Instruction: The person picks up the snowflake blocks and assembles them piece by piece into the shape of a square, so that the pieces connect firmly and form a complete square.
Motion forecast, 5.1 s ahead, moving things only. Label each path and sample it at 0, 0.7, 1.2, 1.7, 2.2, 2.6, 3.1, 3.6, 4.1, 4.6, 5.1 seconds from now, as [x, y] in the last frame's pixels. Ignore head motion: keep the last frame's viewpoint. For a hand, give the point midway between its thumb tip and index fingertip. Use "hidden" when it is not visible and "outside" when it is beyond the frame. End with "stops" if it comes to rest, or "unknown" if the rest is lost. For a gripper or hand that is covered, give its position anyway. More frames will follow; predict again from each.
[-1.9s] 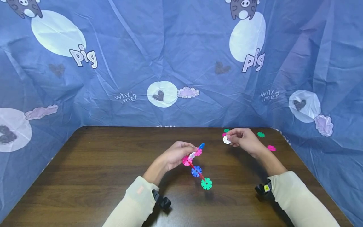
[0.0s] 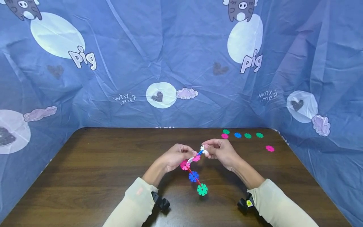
multicolored snowflake block assembly: [189, 169] [192, 174] [192, 172] [184, 172] [189, 173] [192, 174] [197, 173] [198, 175] [199, 176] [195, 174] [194, 174]
white snowflake block: [204, 149] [199, 150] [196, 146] [192, 146] [195, 148] [194, 148] [194, 149] [195, 151] [196, 152] [192, 149] [190, 149]
pink snowflake block: [270, 149] [270, 149] [270, 149] [270, 148] [243, 146] [217, 144] [201, 148] [200, 150] [202, 151] [198, 149] [197, 149]
left hand: [194, 153] [194, 149] [192, 146] [190, 144] [192, 147] [192, 147] [191, 147] [192, 150] [193, 151] [189, 148] [189, 148]
right hand: [201, 144] [198, 145] [237, 141] [263, 145] unknown

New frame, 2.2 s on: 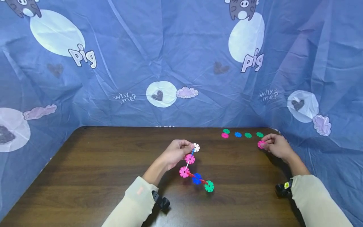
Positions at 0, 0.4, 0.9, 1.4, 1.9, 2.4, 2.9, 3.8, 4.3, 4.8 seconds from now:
multicolored snowflake block assembly: [189, 173] [192, 173] [198, 172] [198, 174] [199, 175] [195, 174] [194, 173] [194, 175] [195, 171] [196, 172]
pink snowflake block: [244, 146] [217, 144] [201, 147] [201, 149] [202, 151] [198, 149] [197, 149] [197, 150] [197, 147] [197, 147]
green snowflake block: [248, 136] [248, 136] [248, 136] [248, 136] [248, 136] [248, 136] [248, 136] [246, 137] [218, 139] [204, 146]

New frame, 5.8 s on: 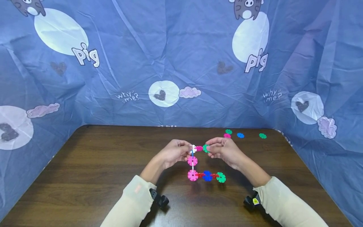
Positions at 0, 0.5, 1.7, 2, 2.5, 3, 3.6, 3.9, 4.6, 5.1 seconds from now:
multicolored snowflake block assembly: [197, 173] [197, 175] [204, 176] [204, 180] [203, 180] [202, 182] [197, 179] [196, 180] [197, 181] [199, 181]
white snowflake block: [193, 149] [194, 150] [191, 154] [188, 158] [186, 160] [185, 161] stops
pink snowflake block: [199, 148] [200, 149] [197, 151] [193, 154] [191, 155] [190, 156] stops
green snowflake block: [206, 149] [206, 150] [202, 148] [199, 151] [197, 151] [196, 153] stops
green snowflake block: [263, 136] [263, 136] [263, 136] [263, 136] [263, 136] [263, 136] [263, 136] [262, 136] [259, 137] [235, 138]
right hand: [203, 144] [203, 145] [201, 143] [198, 145] [196, 146] [217, 138] [255, 132] [257, 133] [252, 135] [231, 136]

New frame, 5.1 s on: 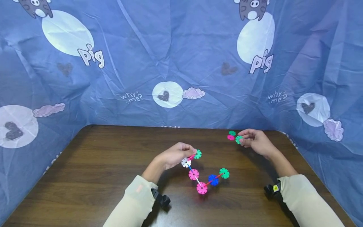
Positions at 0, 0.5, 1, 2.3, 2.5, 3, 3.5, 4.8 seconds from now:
green snowflake block: [239, 140] [212, 148] [205, 153] [203, 153] [203, 154] [201, 154] [201, 152] [199, 152]
light blue snowflake block: [244, 137] [244, 137] [244, 137] hidden hidden [244, 136] [229, 140] [204, 149]
right hand: [235, 137] [210, 146] [203, 150] [219, 139] [233, 134] [239, 135] [226, 137] [201, 145]

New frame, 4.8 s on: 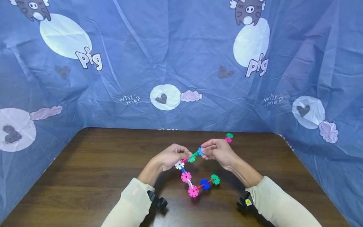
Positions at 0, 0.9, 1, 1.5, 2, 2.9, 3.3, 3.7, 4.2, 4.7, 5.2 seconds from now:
multicolored snowflake block assembly: [195, 185] [194, 186] [193, 186] [191, 188] [190, 188] [200, 185] [206, 189] [199, 189] [192, 188] [196, 190] [199, 189]
white snowflake block: [179, 165] [179, 163] [179, 164] [178, 165] [177, 165] [182, 166] [185, 180] [179, 177] [174, 173] [177, 177] [179, 179]
pink snowflake block: [185, 160] [186, 160] [186, 160] [184, 161] [184, 161] [188, 162] [188, 173] [183, 171] [179, 167] [181, 171] [183, 172]
green snowflake block: [192, 158] [193, 158] [192, 158] [191, 160] [190, 160] [193, 158] [191, 166] [187, 165] [183, 162] [185, 165] [185, 166]
green snowflake block: [196, 154] [197, 155] [197, 155] [196, 156] [196, 157] [197, 154] [194, 160] [190, 158] [187, 157] [188, 159] [188, 160]
light blue snowflake block: [201, 151] [202, 153] [202, 152] [201, 154] [201, 155] [201, 149] [196, 154] [194, 153] stops
right hand: [199, 147] [199, 148] [199, 148] [198, 149] [198, 149] [201, 145] [195, 148] [199, 146] [225, 139] stops

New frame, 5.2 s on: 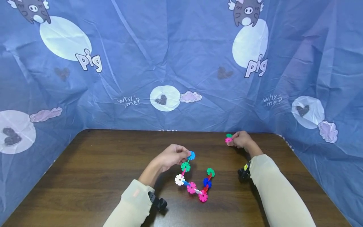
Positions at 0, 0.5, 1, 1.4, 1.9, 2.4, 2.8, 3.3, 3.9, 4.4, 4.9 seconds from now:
multicolored snowflake block assembly: [200, 190] [200, 191] [203, 191] [207, 186] [206, 189] [207, 189] [205, 188] [204, 189] [204, 185] stops
pink snowflake block: [229, 141] [213, 147] [197, 156] [196, 155] [196, 158] [197, 157] [197, 156] [196, 157] [195, 154] stops
brown snowflake block: hidden hidden hidden hidden hidden hidden hidden hidden [241, 147] [206, 154] [202, 152]
right hand: [226, 140] [211, 146] [195, 156] [193, 155] [193, 157] [207, 148] [250, 144] [260, 150] [238, 145] [205, 151] [201, 149]

